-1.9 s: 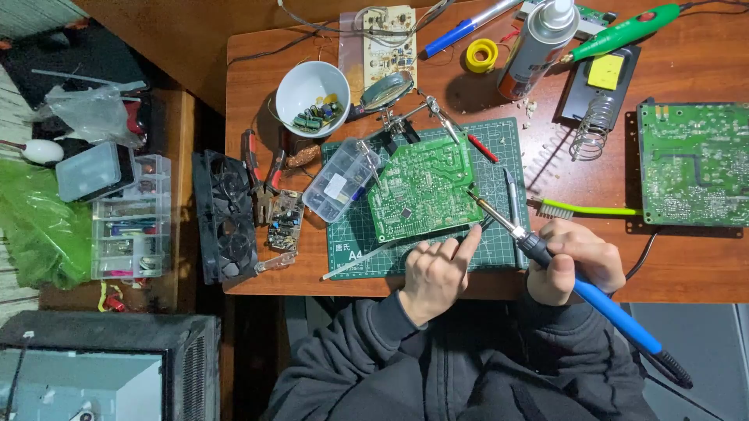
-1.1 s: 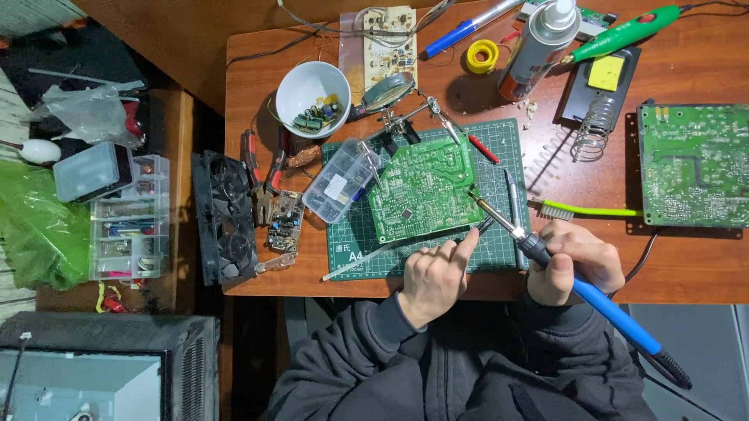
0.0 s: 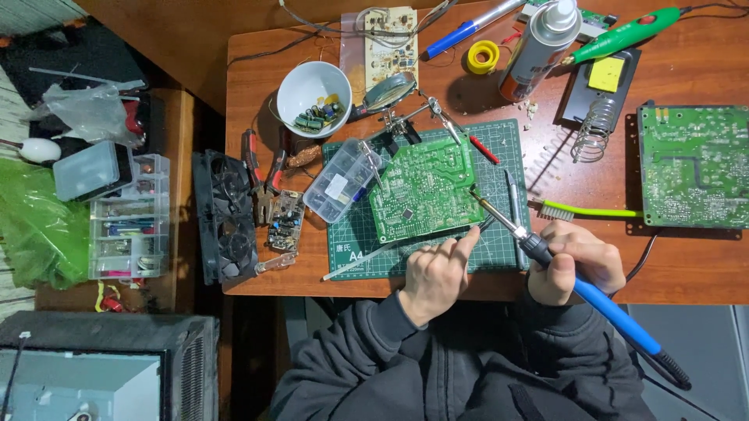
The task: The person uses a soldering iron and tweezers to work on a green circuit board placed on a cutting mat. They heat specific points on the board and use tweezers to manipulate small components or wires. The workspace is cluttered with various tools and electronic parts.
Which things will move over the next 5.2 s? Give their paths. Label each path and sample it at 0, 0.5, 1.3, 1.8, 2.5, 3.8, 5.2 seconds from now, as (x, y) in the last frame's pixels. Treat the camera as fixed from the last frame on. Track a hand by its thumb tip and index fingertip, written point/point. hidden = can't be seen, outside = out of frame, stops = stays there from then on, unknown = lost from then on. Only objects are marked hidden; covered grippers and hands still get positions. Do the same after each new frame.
blue soldering iron: (582, 287) (582, 287) (544, 275) (541, 280) (520, 279) (510, 274) (509, 274)
metal tweezers: (480, 228) (434, 233) (393, 224) stops
left hand: (453, 255)/(476, 229) (421, 251)/(427, 237) (386, 242)/(388, 226) (384, 244)/(383, 228) stops
right hand: (559, 255)/(564, 255) (562, 248)/(567, 257) (523, 238)/(524, 244) (518, 246)/(519, 251) (487, 241)/(489, 248) (480, 239)/(482, 252) (480, 239)/(482, 252)

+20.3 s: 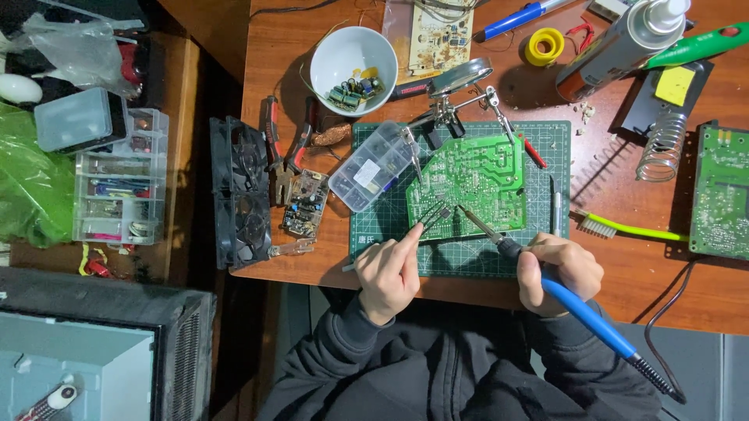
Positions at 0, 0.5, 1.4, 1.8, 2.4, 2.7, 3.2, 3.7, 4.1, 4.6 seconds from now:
blue soldering iron: (558, 290) (559, 291) (551, 291) (552, 292) (548, 293) (540, 294) (534, 295) (530, 293) (537, 297) (540, 295)
right hand: (526, 249)/(526, 263) (527, 248)/(524, 263) (521, 249)/(522, 264) (522, 249)/(520, 262) (517, 255)/(515, 261) (506, 260)/(508, 264) (507, 266)/(506, 264) (504, 262)/(504, 263) (509, 265)/(509, 265) (513, 261)/(511, 262)

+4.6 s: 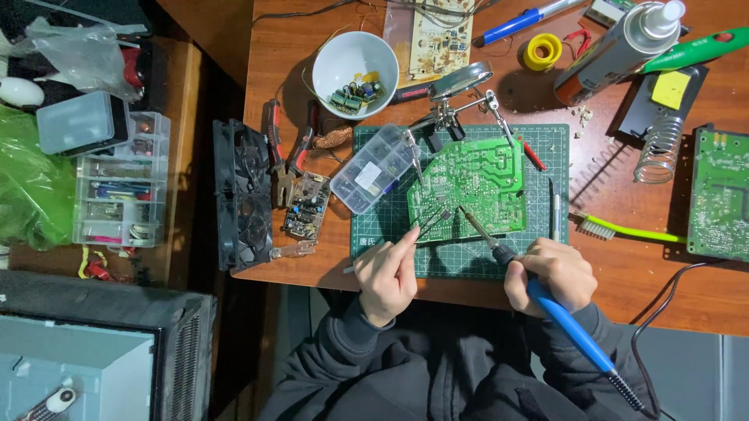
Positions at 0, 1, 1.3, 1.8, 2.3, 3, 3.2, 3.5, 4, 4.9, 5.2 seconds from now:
blue soldering iron: (541, 295) (540, 294) (543, 295) (544, 295) (544, 294) (562, 295) (559, 297) (559, 295) (559, 292) stops
right hand: (514, 262)/(512, 263) (515, 260)/(513, 263) (511, 262)/(512, 263) (517, 259)/(514, 264) (516, 258)/(515, 265) (536, 257)/(531, 266) (528, 260)/(524, 271) (527, 259)/(524, 271) (527, 250)/(524, 263) stops

